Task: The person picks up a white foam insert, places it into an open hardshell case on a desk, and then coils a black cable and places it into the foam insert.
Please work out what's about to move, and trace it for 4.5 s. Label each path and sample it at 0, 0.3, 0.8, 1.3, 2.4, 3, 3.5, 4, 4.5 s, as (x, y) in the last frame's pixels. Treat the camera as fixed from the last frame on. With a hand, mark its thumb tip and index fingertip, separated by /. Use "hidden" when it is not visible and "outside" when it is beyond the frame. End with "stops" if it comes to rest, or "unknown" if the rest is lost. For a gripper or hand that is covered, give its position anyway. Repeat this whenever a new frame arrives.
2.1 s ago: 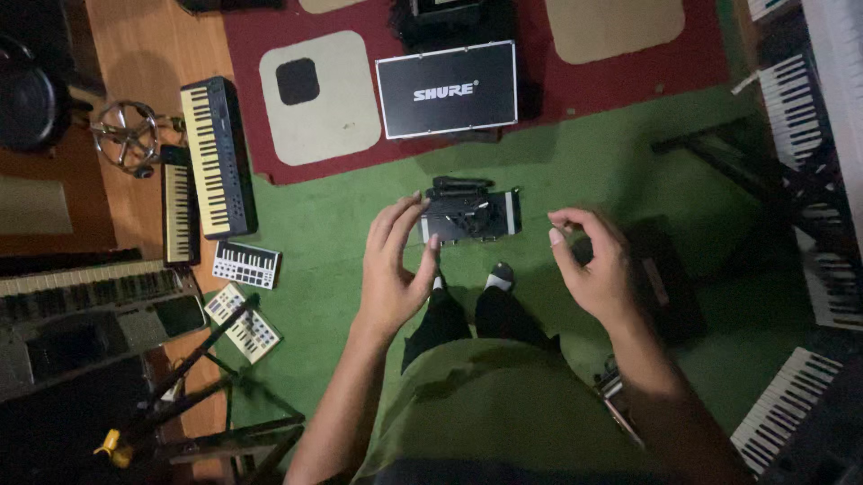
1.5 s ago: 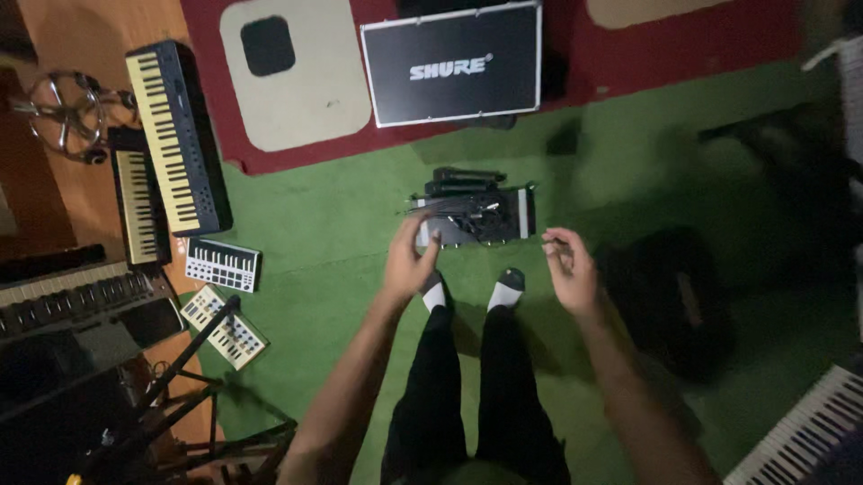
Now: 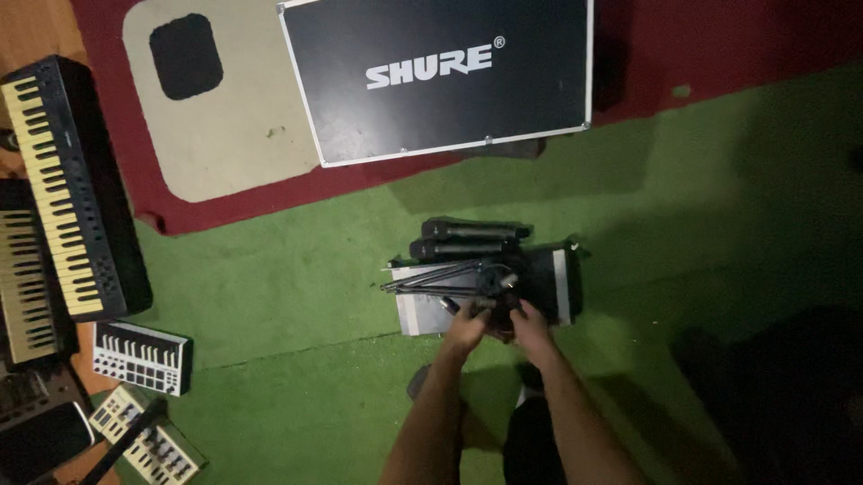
black cable bundle with metal connectors: (496, 313) (496, 318) (498, 332) (478, 443) hidden hidden hidden hidden hidden
left hand: (491, 307)/(495, 298) (490, 305)/(491, 296) (485, 329)/(493, 316) (461, 478)/(470, 438) unknown
right hand: (509, 305)/(511, 295) (509, 309)/(510, 292) (513, 327)/(516, 297) (517, 451)/(510, 386) unknown

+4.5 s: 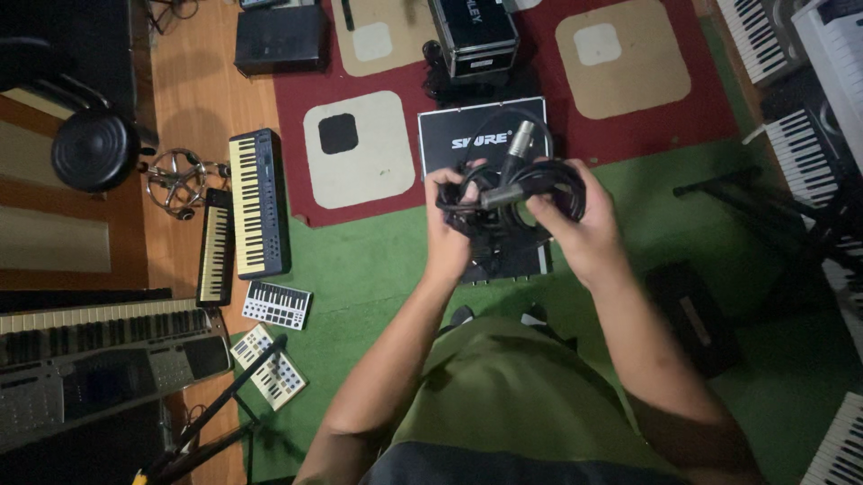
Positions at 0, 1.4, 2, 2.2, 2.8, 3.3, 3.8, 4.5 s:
black cable bundle with metal connectors: (511, 197) (470, 205) (481, 230) (490, 224) (487, 246) (477, 263) (459, 229) (450, 240)
left hand: (475, 185)/(462, 175) (473, 193)/(465, 170) (467, 218)/(466, 186) (485, 221)/(473, 168) (484, 247)/(508, 188) (466, 259)/(523, 225) (456, 224)/(474, 187) (444, 217)/(486, 207)
right hand: (526, 199)/(534, 174) (487, 253)/(486, 231) (548, 191)/(535, 197) (572, 167)/(544, 177) (518, 165)/(502, 127) (503, 164)/(486, 135) (531, 210)/(513, 225) (525, 191)/(520, 220)

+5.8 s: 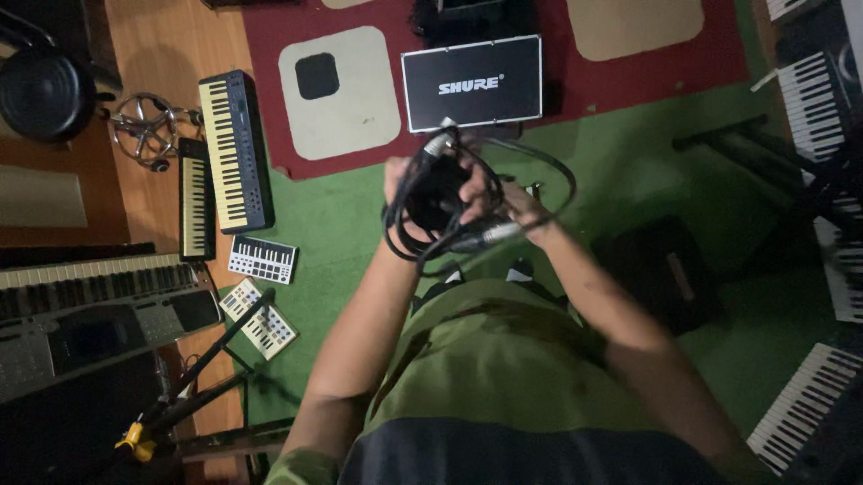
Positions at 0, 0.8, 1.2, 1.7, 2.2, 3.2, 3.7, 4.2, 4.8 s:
black cable bundle with metal connectors: (442, 195) (472, 209) (470, 212) (456, 222) (449, 226) (400, 243) (381, 300) (408, 371) (382, 389)
left hand: (408, 163)/(460, 165) (479, 190)/(486, 154) (475, 199)/(486, 154) (443, 198)/(471, 177) (441, 201)/(469, 188) (361, 223)/(371, 212) (342, 311)/(353, 286) (383, 405)/(362, 380) (372, 437)/(344, 416)
right hand: (483, 196)/(469, 195) (507, 156)/(501, 132) (507, 157)/(501, 131) (513, 178)/(475, 192) (544, 147)/(544, 129) (449, 211)/(409, 183) (408, 330)/(352, 266) (438, 397)/(362, 367) (419, 397)/(334, 384)

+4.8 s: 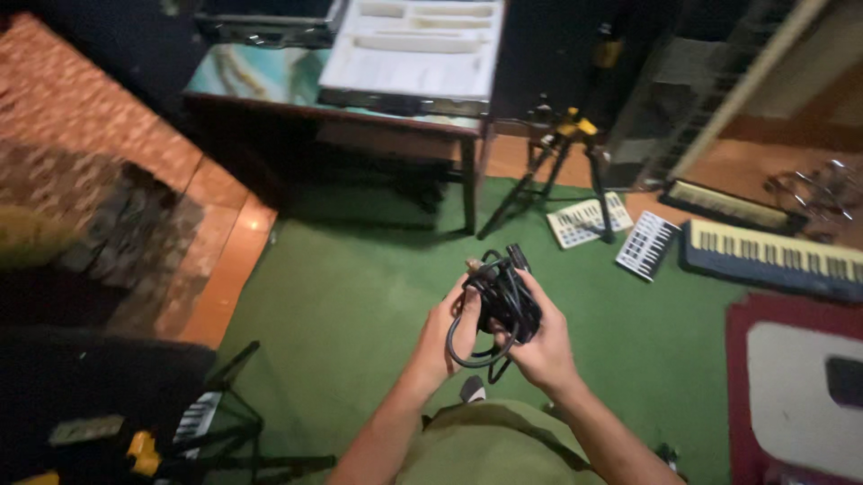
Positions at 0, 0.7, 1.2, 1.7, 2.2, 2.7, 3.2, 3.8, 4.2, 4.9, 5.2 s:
black cable bundle with metal connectors: (499, 307) (576, 289) (560, 286) (512, 274) (448, 261) (421, 230) (417, 190) (412, 147) (417, 158) (415, 155) (413, 137)
left hand: (476, 288)/(480, 272) (547, 303)/(533, 291) (550, 295)/(492, 262) (502, 284)/(463, 252) (437, 266)/(414, 235) (408, 229)/(397, 211) (409, 188)/(404, 173) (407, 143)/(403, 128) (414, 155)/(407, 142) (397, 139)/(397, 135) (404, 133)/(406, 117)
right hand: (489, 334)/(511, 273) (583, 291)/(572, 250) (565, 288)/(552, 243) (518, 285)/(526, 222) (454, 276)/(459, 230) (423, 244)/(435, 213) (416, 192)/(431, 179) (411, 146)/(421, 142) (412, 150)/(429, 149) (428, 159)/(444, 151) (419, 152)/(434, 124)

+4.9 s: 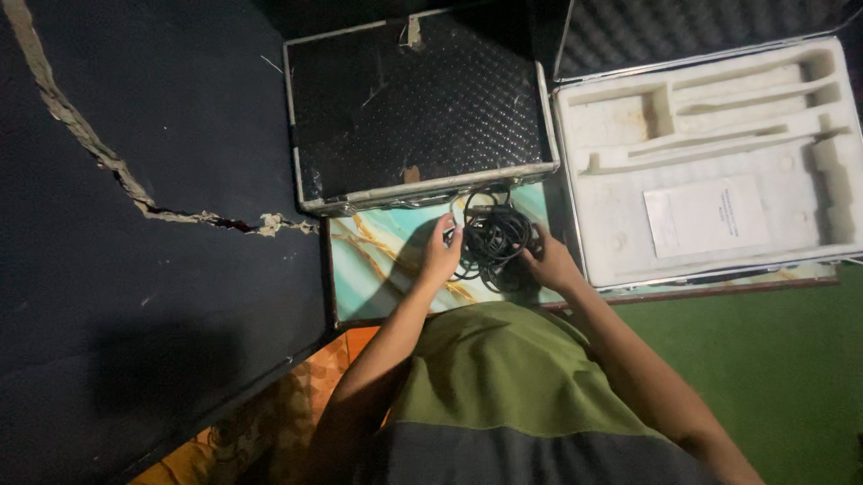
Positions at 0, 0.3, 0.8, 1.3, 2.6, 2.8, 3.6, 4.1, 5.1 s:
black cable bundle with metal connectors: (495, 241) (501, 242) (500, 235) (501, 236) (506, 208) (514, 204) (502, 198) (497, 193) (476, 198)
left hand: (461, 225)/(454, 210) (485, 240)/(480, 211) (482, 241)/(477, 212) (477, 241)/(468, 215) (511, 193)/(526, 183) (529, 162)/(554, 144) (511, 109)/(530, 94) (505, 212)/(511, 197) (463, 193)/(478, 197)
right hand: (520, 249)/(535, 221) (515, 261)/(528, 211) (513, 238)/(529, 203) (527, 218)/(535, 217) (576, 141)/(556, 156) (576, 142)/(545, 143) (518, 188)/(526, 168) (523, 181)/(526, 168) (490, 210)/(482, 200)

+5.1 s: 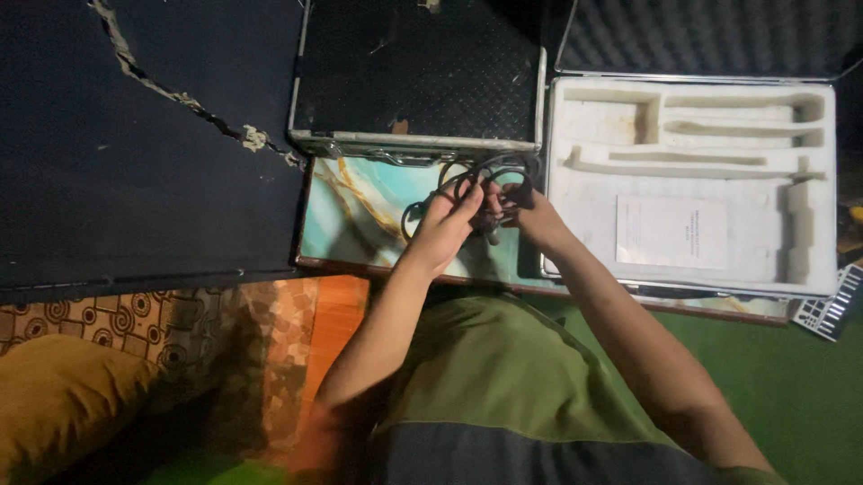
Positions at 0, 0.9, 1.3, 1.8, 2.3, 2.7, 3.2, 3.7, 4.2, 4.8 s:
black cable bundle with metal connectors: (492, 193) (474, 185) (471, 181) (473, 189) (479, 185) (483, 185) (474, 193) stops
left hand: (479, 189)/(494, 194) (462, 175)/(481, 174) (443, 168)/(477, 168) (450, 167)/(468, 182) (463, 188)/(476, 172) (460, 171)/(486, 181) (454, 175)/(475, 189) (460, 185)/(474, 187) (453, 176)/(465, 203) (470, 181)/(473, 203)
right hand: (505, 205)/(498, 193) (487, 230)/(491, 188) (482, 220)/(485, 192) (494, 231)/(479, 208) (493, 227)/(490, 200) (494, 218)/(498, 197) (492, 224)/(509, 173) (495, 226)/(509, 180) (489, 240)/(510, 188) (493, 233)/(493, 213)

